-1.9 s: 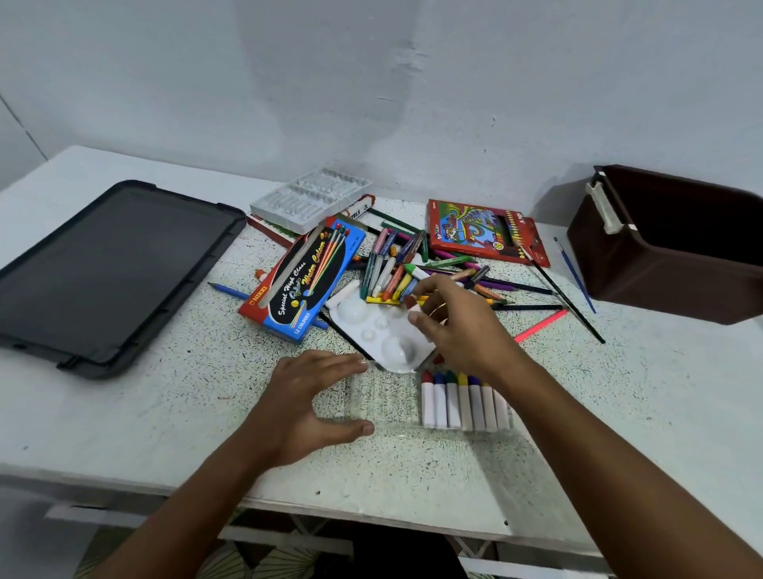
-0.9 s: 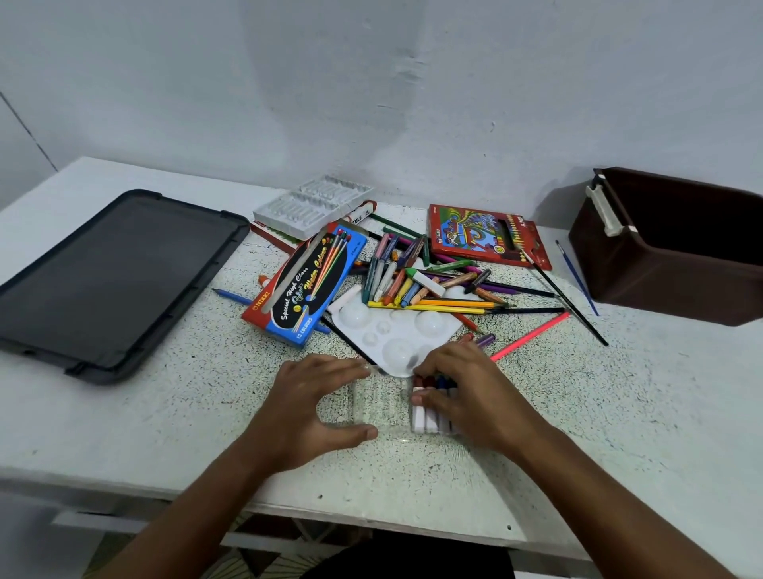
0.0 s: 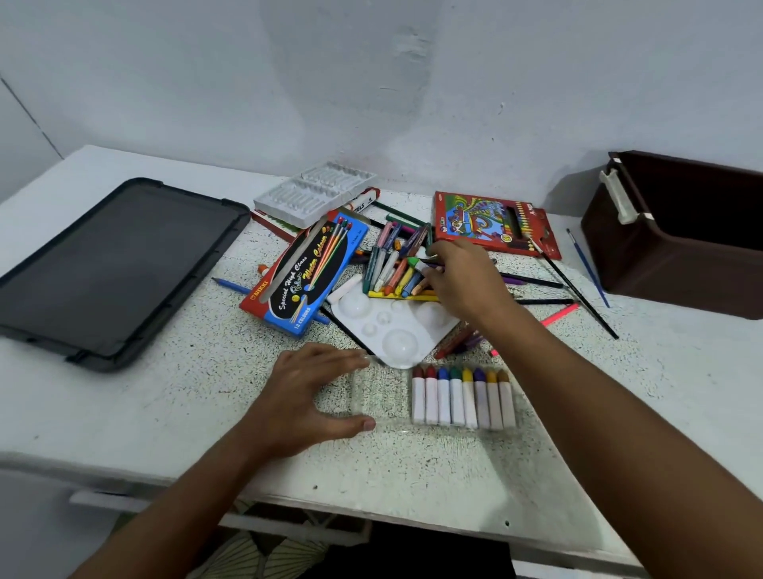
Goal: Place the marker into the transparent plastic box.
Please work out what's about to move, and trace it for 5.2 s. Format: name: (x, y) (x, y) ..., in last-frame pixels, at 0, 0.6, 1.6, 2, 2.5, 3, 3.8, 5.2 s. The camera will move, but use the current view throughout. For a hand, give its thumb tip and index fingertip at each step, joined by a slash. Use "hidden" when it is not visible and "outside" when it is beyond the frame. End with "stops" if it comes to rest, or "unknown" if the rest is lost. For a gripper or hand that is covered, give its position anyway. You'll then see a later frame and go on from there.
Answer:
white marker with light green cap: (421, 266) (426, 301) (406, 396) stops
white marker with white cap: (346, 288) (346, 288) (346, 288) (346, 288) (346, 288) (343, 291) (392, 369) (386, 400)
blue and red water colour box: (306, 272) (306, 272) (306, 272) (306, 272) (306, 272) (306, 272) (306, 272) (287, 259)
left hand: (373, 427)/(373, 357) (374, 427)/(373, 357) (373, 428)/(372, 359) (373, 429)/(372, 360) (367, 429)/(363, 373) (367, 427)/(363, 371) (367, 426)/(364, 368) (280, 307)/(245, 245)
right hand: (425, 264)/(430, 246) (418, 298)/(425, 276) (399, 382)/(395, 350) (388, 338)/(384, 323) (357, 279)/(340, 268) (360, 278)/(349, 261) (401, 339)/(385, 348) (374, 319)/(366, 307)

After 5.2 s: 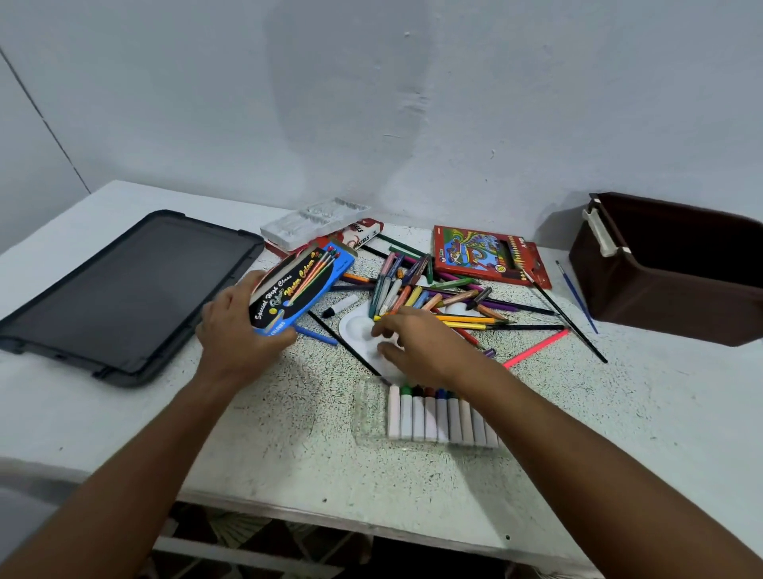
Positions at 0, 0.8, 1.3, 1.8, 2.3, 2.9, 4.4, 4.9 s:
white marker with black cap: (340, 306) (325, 309) (387, 311) (383, 377) (380, 409) (382, 415) stops
white marker with orange cap: hidden hidden hidden hidden hidden hidden (310, 306) (382, 334)
blue and red water colour box: (300, 284) (279, 290) (267, 293) stops
left hand: (293, 328)/(261, 271) (266, 333)/(254, 301) (357, 408)/(348, 360) (371, 451)/(371, 368) (372, 451)/(368, 373) (365, 453)/(364, 379) stops
right hand: (379, 340)/(371, 329) (337, 302)/(331, 285) (381, 313)/(380, 294) (372, 370)/(379, 351) (372, 394)/(373, 369) (363, 364)/(369, 348) (311, 310)/(323, 310) (382, 348)/(370, 316)

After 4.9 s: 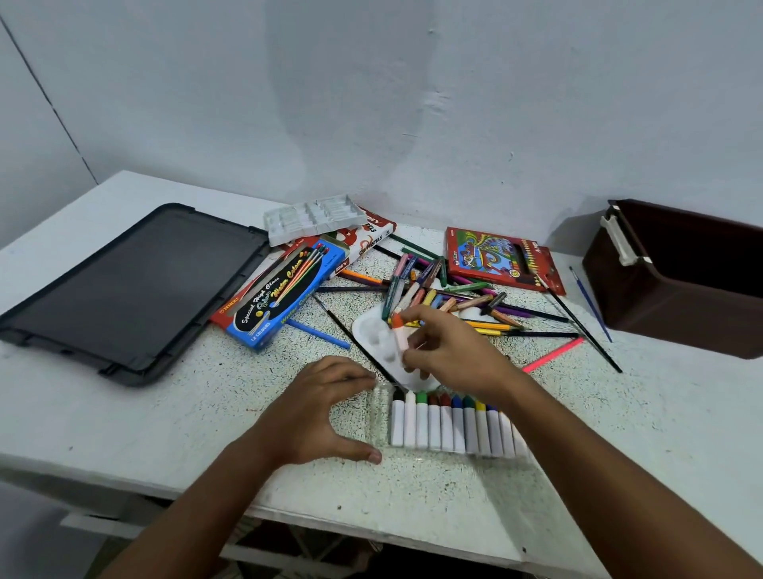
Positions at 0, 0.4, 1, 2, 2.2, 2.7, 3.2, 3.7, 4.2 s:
white marker with orange cap: (402, 339) (395, 373) (386, 408) (387, 419) stops
transparent plastic marker tray: (448, 426) (448, 426) (448, 426) (459, 434) (459, 434) (460, 434) (508, 311) (544, 271) (556, 271)
blue and red water colour box: (281, 291) (281, 291) (281, 291) (281, 291) (281, 291) (297, 279) (350, 279) (390, 271) (404, 259)
left hand: (382, 459)/(381, 382) (383, 460)/(380, 383) (384, 459)/(381, 383) (379, 433)/(378, 361) (353, 364)/(345, 339) (302, 310)/(264, 266) (334, 323)/(324, 249) (364, 319)/(365, 237) (376, 302)/(380, 215)
right hand: (401, 354)/(390, 321) (392, 373)/(389, 349) (382, 397)/(381, 367) (463, 477)/(454, 376) (468, 478)/(459, 378) (466, 463)/(456, 378) (518, 353)/(520, 279) (553, 311)/(567, 234) (564, 313)/(575, 227)

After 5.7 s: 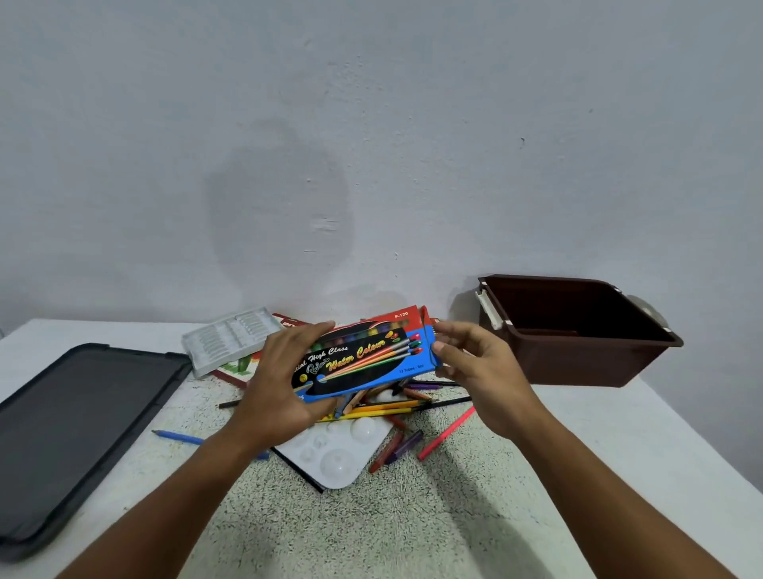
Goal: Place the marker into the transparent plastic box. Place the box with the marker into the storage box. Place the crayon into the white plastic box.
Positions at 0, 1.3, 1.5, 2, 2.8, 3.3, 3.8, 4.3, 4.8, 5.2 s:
blue and red water colour box: (361, 355) (566, 305) (553, 312) (537, 327) (544, 330) (544, 330) (544, 330) (544, 330) (544, 330) hidden
white plastic crayon tray: (232, 339) (232, 339) (232, 339) (232, 339) (232, 339) (229, 339) (257, 337) (331, 435) (298, 529) (295, 535)
left hand: (344, 395)/(333, 321) (511, 340)/(515, 310) (511, 330)/(515, 313) (513, 330)/(519, 315) (395, 345)/(397, 335) (264, 352)/(269, 334) (260, 354)/(273, 337) (276, 461)/(288, 459) (257, 498)/(253, 469) (258, 510)/(250, 470)
right hand: (434, 346)/(431, 331) (613, 292)/(614, 286) (596, 299)/(598, 294) (559, 338)/(573, 339) (485, 310)/(499, 307) (479, 311)/(497, 295) (441, 350)/(444, 329) (372, 429)/(366, 407) (347, 516)/(350, 511) (401, 467)/(386, 454)

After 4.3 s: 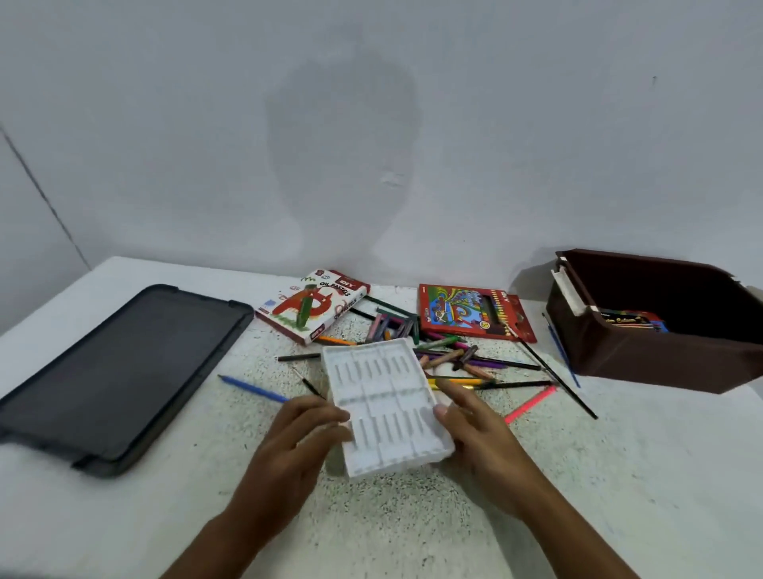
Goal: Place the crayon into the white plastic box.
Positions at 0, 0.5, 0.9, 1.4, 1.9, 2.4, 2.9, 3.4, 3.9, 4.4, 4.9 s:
white plastic crayon tray: (385, 405) (348, 494) (344, 497) (381, 525) (389, 541) (385, 533) (390, 534) (390, 528) (385, 496) (383, 487) (384, 486)
purple crayon: (464, 427) (464, 427) (464, 427) (453, 440) (449, 448) (426, 472) (421, 503) (420, 504) (411, 466) stops
reddish brown crayon: (444, 429) (444, 429) (444, 429) (444, 429) (444, 429) (444, 429) (444, 429) (444, 429) (440, 436) (454, 411) (414, 433)
left hand: (335, 430)/(346, 428) (315, 463)/(311, 434) (315, 475)/(306, 431) (336, 495)/(331, 457) (366, 550)/(355, 465) (360, 541)/(349, 459) (367, 538)/(349, 458) (370, 530)/(355, 453) (362, 502)/(346, 432) (365, 486)/(354, 415) (361, 487)/(350, 416)
right hand: (434, 410)/(428, 384) (403, 494)/(407, 490) (459, 450)/(445, 436) (468, 447)/(452, 429) (467, 448)/(448, 438) (428, 445)/(419, 417) (422, 464)/(416, 447) (421, 472)/(422, 432) (461, 438)/(437, 424) (459, 406)/(453, 400) (417, 415)/(413, 390)

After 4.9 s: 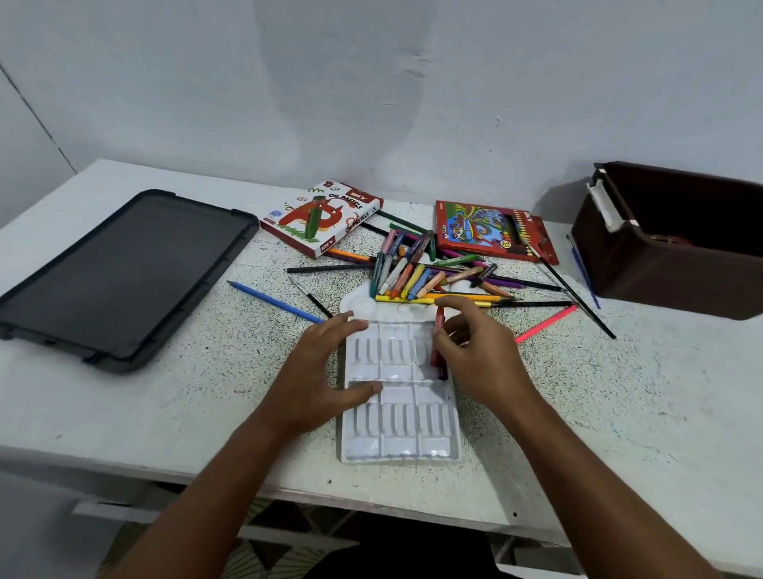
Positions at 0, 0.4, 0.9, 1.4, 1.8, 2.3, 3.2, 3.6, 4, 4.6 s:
reddish brown crayon: (438, 335) (431, 352) stops
black crayon: (483, 275) (483, 275) (483, 275) (483, 275) (484, 275) (481, 276) (421, 344) stops
right hand: (437, 323)/(434, 299) (427, 337)/(430, 297) (436, 323)/(444, 297) (493, 299)/(490, 284) (490, 274)/(474, 261) (482, 281)/(472, 270) (413, 330)/(411, 306) (417, 337)/(417, 292) (413, 338)/(419, 294) (470, 279)/(461, 264)

